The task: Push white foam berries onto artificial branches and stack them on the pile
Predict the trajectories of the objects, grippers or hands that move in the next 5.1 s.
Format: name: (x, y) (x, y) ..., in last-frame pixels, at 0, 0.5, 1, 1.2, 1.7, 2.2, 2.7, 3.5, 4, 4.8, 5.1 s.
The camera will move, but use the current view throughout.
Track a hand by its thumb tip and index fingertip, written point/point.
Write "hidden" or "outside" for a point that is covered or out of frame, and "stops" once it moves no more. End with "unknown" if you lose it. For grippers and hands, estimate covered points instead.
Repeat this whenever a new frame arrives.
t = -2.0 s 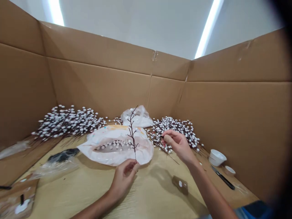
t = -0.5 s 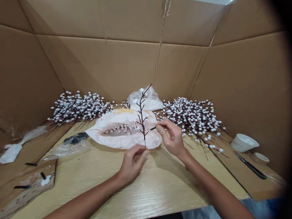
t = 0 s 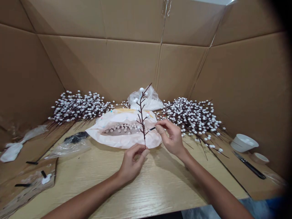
brown artificial berry branch: (142, 117) (141, 116) (148, 118) (150, 118) (152, 120) stops
small black glue applicator stick: (153, 128) (153, 128) (167, 115) stops
right hand: (158, 127)/(155, 128) (157, 126)/(156, 127) (173, 116)/(171, 115) (174, 116)/(173, 115) (171, 116)/(170, 115) (170, 117)/(169, 116) (170, 117)/(170, 115) (169, 119)/(170, 115) (170, 119)/(171, 115) (172, 117)/(172, 115) (171, 116)/(172, 114)

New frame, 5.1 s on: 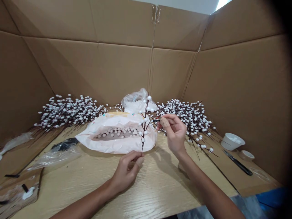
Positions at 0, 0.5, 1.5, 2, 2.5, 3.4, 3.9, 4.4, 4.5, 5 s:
brown artificial berry branch: (145, 123) (142, 124) (146, 125) (146, 127) (147, 127) (146, 126) (150, 131) stops
small black glue applicator stick: (157, 120) (157, 120) (160, 110) (162, 110) (162, 111) (163, 111) (188, 104) (187, 105) (187, 106) (189, 104)
right hand: (162, 119)/(162, 118) (161, 119)/(160, 118) (165, 113)/(165, 111) (167, 113)/(167, 110) (166, 114)/(166, 111) (167, 114)/(167, 112) (192, 108)/(193, 105) (192, 107)/(192, 106) (192, 108)/(192, 106) (194, 106)/(194, 104)

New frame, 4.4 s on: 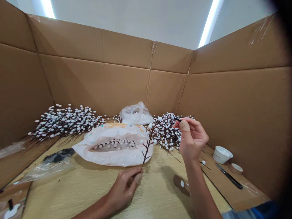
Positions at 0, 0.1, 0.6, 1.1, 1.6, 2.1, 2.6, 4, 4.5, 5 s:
small black glue applicator stick: (179, 120) (179, 120) (180, 118) (181, 119) (180, 118) (180, 119) (179, 120) (187, 153) (192, 182) (192, 181)
left hand: (141, 175)/(145, 177) (142, 175)/(145, 177) (142, 175)/(145, 176) (142, 175)/(145, 175) (141, 175)/(145, 175) (141, 175)/(145, 176) (142, 175)/(145, 176) (142, 173)/(144, 171) stops
right hand: (183, 122)/(183, 120) (183, 122)/(183, 120) (184, 121)/(185, 119) (183, 121)/(185, 118) (183, 121)/(184, 118) (183, 120)/(183, 118) (183, 121)/(183, 120) (190, 152)/(186, 153) (195, 180)/(193, 181) (195, 179)/(192, 181)

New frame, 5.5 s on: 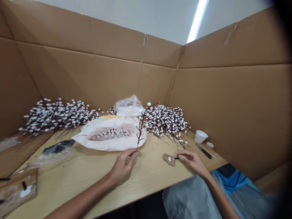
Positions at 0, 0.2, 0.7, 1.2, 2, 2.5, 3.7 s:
brown artificial berry branch: (141, 127) (137, 125) (128, 122) (121, 120) (138, 114) (133, 116) (128, 119)
left hand: (137, 154)/(140, 154) (137, 153)/(138, 154) (134, 151)/(137, 152) (130, 147)/(133, 150) (114, 138)/(112, 141) (110, 139)/(109, 137) (105, 137)/(104, 133)
right hand: (179, 156)/(177, 155) (175, 149)/(173, 148) (132, 138)/(129, 138) (123, 137)/(123, 141) (139, 127)/(137, 133) (136, 130)/(135, 136) (134, 132)/(133, 138)

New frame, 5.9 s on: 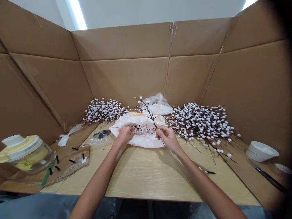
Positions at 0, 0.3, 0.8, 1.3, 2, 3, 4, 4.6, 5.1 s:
brown artificial berry branch: (151, 116) (149, 115) (154, 110) (186, 44) (161, 60) (157, 68) (157, 71) (154, 74) (156, 67)
white foam berry: hidden (135, 129) (137, 131) (150, 103) (160, 94) (162, 95) (164, 98) stops
right hand: (155, 130)/(156, 133) (155, 130)/(155, 133) (156, 127)/(156, 130) (178, 96)/(171, 102) (174, 95)/(175, 104) (170, 101)/(171, 108) (171, 100)/(170, 107) (170, 100)/(170, 107) (170, 98)/(169, 104)

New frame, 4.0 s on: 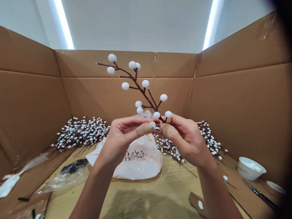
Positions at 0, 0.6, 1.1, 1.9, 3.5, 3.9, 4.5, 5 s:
brown artificial berry branch: (144, 94) (141, 97) (142, 91) (132, 102) (85, 116) (89, 119) (118, 119) (135, 121)
white foam berry: (153, 125) (152, 125) (153, 123) (144, 127) (75, 146) (77, 147) hidden hidden
white foam berry: hidden hidden hidden hidden hidden hidden (148, 119) (155, 118)
left hand: (153, 126)/(154, 122) (153, 126)/(154, 123) (153, 124)/(153, 120) (131, 115)/(132, 103) (89, 125)/(83, 109) (92, 127)/(86, 108) (125, 126)/(115, 113) (144, 127)/(127, 119)
right hand: (161, 126)/(160, 134) (160, 125)/(160, 134) (160, 123)/(159, 130) (152, 127)/(152, 133) (110, 162)/(111, 164) (100, 167)/(102, 173) (147, 128)/(151, 118) (159, 117)/(155, 117)

